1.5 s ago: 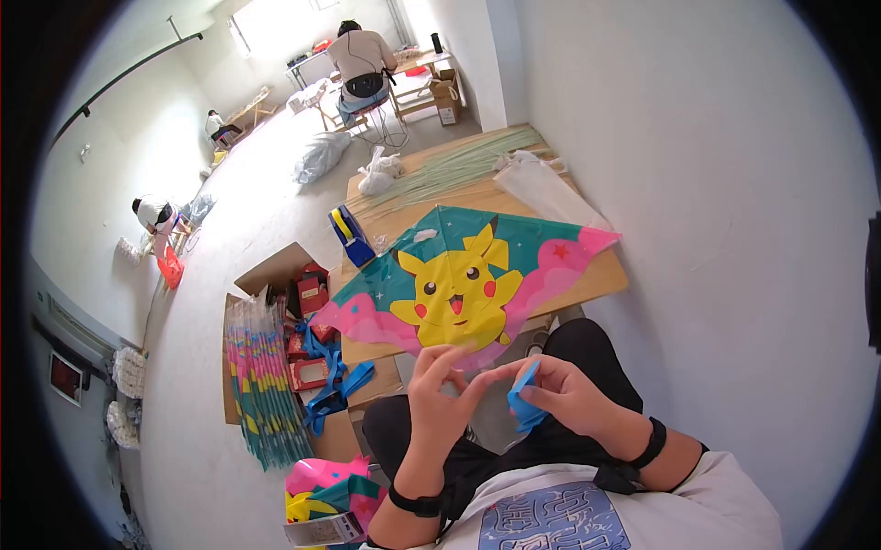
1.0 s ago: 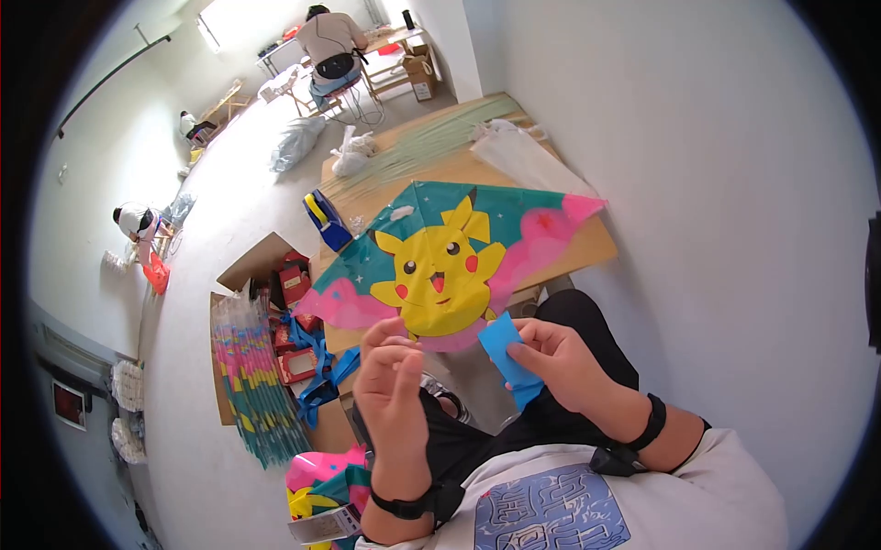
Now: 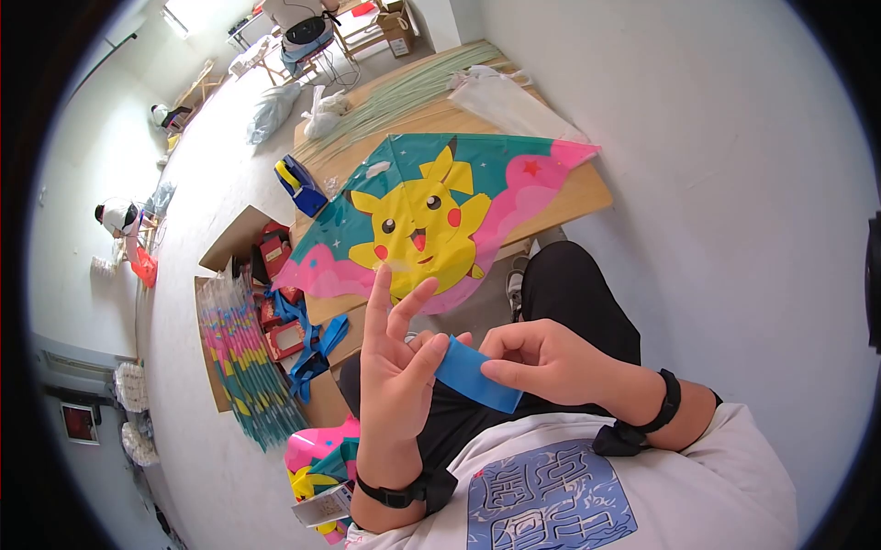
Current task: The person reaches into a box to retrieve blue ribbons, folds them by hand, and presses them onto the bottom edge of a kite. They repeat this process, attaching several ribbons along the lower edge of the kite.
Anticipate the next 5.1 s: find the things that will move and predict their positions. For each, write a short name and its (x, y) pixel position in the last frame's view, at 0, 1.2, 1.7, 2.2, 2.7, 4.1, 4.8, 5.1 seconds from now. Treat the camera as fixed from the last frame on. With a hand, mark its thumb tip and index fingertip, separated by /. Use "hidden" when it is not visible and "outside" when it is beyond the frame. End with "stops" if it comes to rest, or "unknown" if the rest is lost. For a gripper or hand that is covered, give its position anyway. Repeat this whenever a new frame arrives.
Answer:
blue ribbon: (475, 374) (483, 331) (483, 338) (479, 348) (476, 345) (480, 348) (485, 344) (478, 354)
piece of clear tape: (396, 267) (467, 328) (468, 325) (466, 332) (464, 329) (467, 329) (469, 329) (461, 337)
left hand: (444, 335)/(389, 271) (444, 332)/(450, 319) (451, 330)/(451, 317) (446, 332)/(446, 323) (445, 328)/(439, 311) (458, 336)/(448, 313) (466, 342)/(453, 317) (445, 332)/(435, 326)
right hand: (487, 376)/(488, 376) (493, 329)/(479, 321) (490, 335)/(477, 324) (491, 344)/(473, 331) (488, 344)/(471, 330) (483, 364)/(491, 360) (479, 351)/(480, 341) (483, 361)/(491, 353)

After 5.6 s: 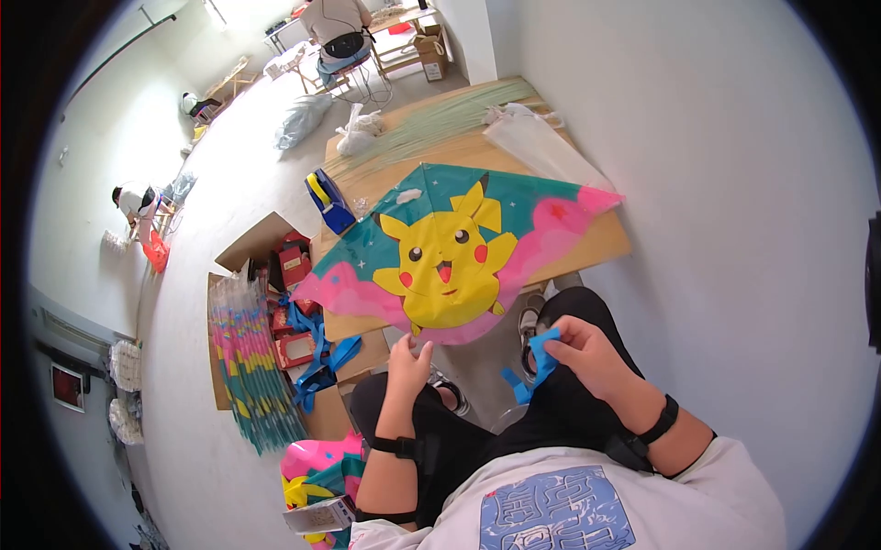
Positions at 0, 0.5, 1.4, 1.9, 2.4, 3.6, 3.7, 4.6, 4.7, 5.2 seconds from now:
blue ribbon: (541, 357) (543, 349) (523, 322) (522, 328) (517, 326) (511, 308) stops
left hand: (426, 344)/(414, 337) (369, 252)/(368, 250) (352, 232)/(343, 234) (357, 232)/(357, 231) (374, 216)/(371, 201) (378, 196)/(369, 188) (376, 191)/(363, 182) (374, 192)/(367, 197) stops
right hand: (547, 348)/(547, 345) (573, 340)/(577, 334) (568, 311)/(567, 310) (567, 317)/(567, 313) (565, 313)/(564, 312) (565, 300)/(561, 301) (565, 300)/(560, 301) unknown

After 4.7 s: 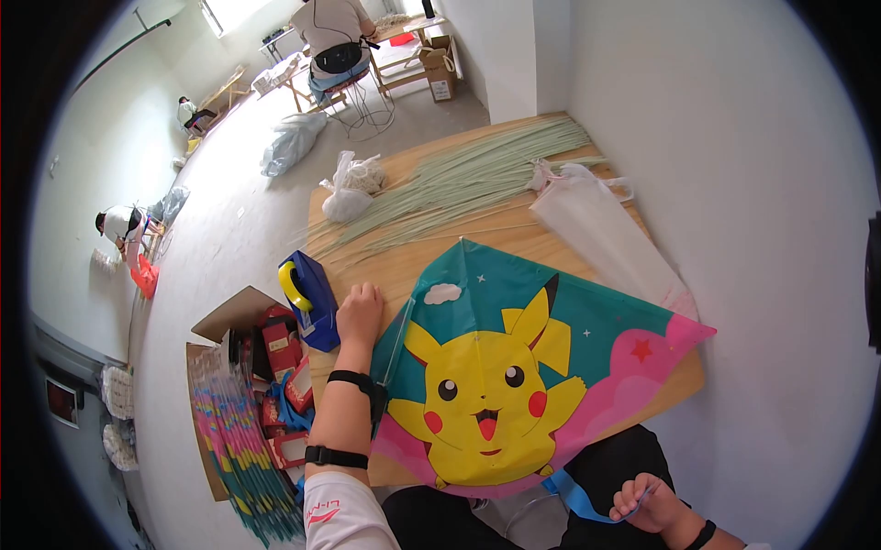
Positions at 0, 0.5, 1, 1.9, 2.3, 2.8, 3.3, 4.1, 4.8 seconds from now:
blue ribbon: (579, 501) (578, 500) (582, 501) (580, 512) (564, 538) (572, 532) (567, 537) (588, 547) (592, 513)
bunch of clear plastic connectors: hidden hidden hidden (320, 334) (286, 513) outside hidden hidden hidden
left hand: (378, 290)/(368, 298) (387, 293)/(372, 296) (385, 293)/(376, 297) (302, 306)/(306, 316) (260, 493)/(267, 507) outside outside outside (346, 368)/(338, 360)

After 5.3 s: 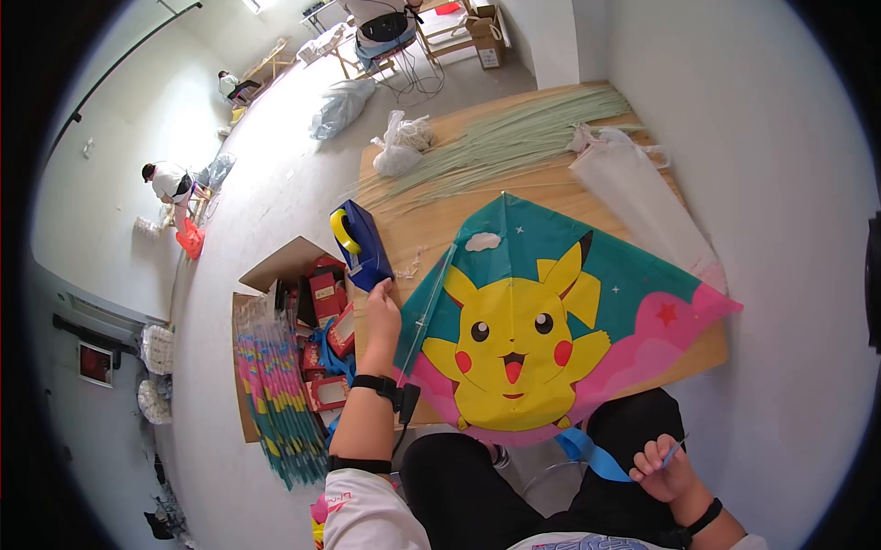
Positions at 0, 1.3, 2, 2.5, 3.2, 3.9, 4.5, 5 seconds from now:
bunch of clear plastic connectors: (409, 268) (409, 268) (409, 268) (409, 268) hidden hidden (430, 255) (423, 257)
left hand: (387, 294)/(389, 282) (422, 278)/(399, 263) (408, 282)/(401, 271) (408, 279)/(404, 270) (439, 263)/(433, 228) (436, 268)/(426, 237) (435, 273)/(427, 239) (434, 266)/(420, 235)

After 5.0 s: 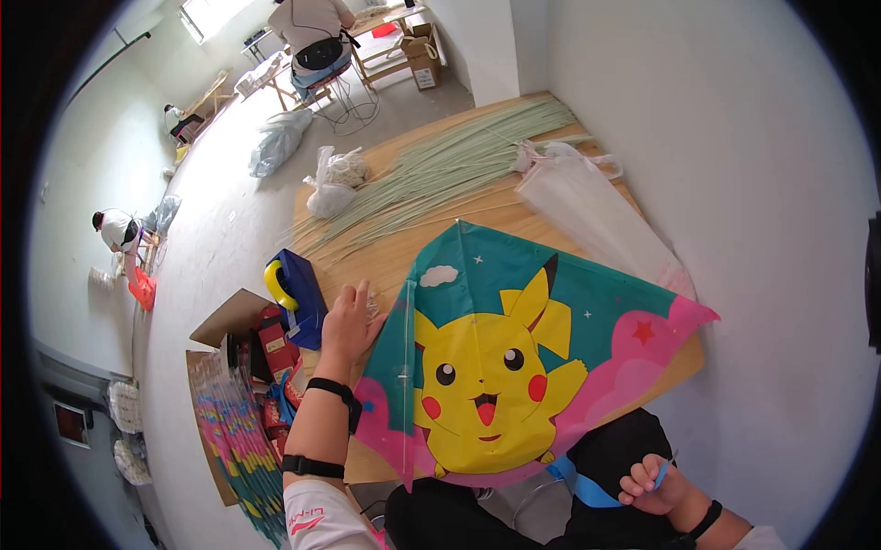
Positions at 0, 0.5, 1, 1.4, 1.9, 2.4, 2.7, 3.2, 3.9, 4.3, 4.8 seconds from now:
blue ribbon: (588, 489) (587, 488) (586, 487) (588, 489) (587, 487) (593, 493) (593, 504) (568, 530) (565, 534) (567, 532) (580, 526)
bunch of clear plastic connectors: (372, 304) hidden hidden hidden hidden hidden (304, 400) outside hidden hidden hidden
left hand: (384, 313)/(365, 281) (388, 296)/(376, 294) (379, 295)/(377, 292) (378, 288)/(371, 291) (378, 287)/(369, 292) (339, 280)/(343, 294) (280, 380)/(286, 402) outside outside outside outside

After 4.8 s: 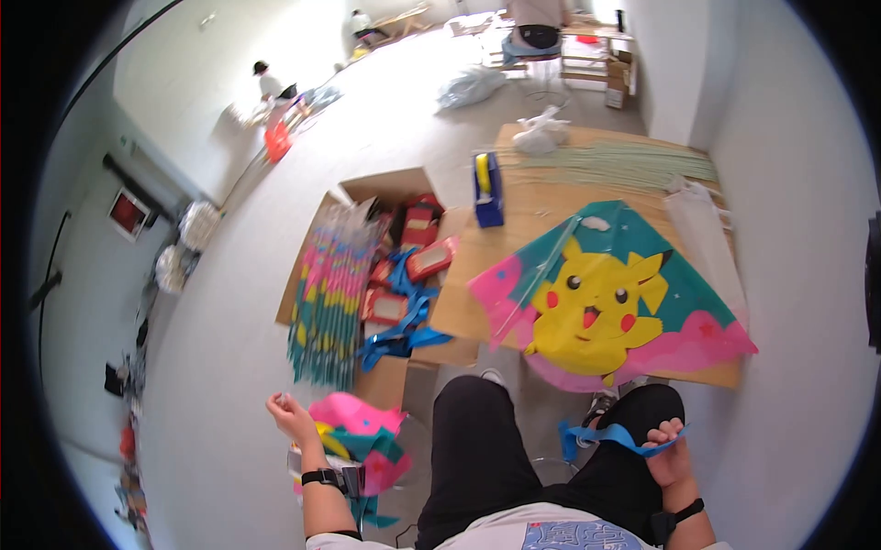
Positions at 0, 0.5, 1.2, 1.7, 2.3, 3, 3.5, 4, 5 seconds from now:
blue ribbon: (614, 433) (634, 408) (640, 400) (642, 399) (639, 402) (642, 400) (642, 400) (625, 414) (594, 447)
left hand: (284, 395)/(281, 393) (543, 220)/(535, 210) (557, 210)/(549, 205) (543, 194)/(536, 198) (533, 186)/(533, 192) (550, 204)/(537, 206) (529, 177)/(527, 195) (486, 258)/(487, 282) (285, 468)/(294, 482)
right hand: (685, 430)/(679, 430) (693, 411)/(689, 414) (696, 406)/(692, 407) (697, 405)/(692, 408) (695, 408)/(691, 411) (698, 407)/(694, 409) (695, 407)/(694, 411) (690, 418)/(686, 421) (677, 434)/(672, 432)

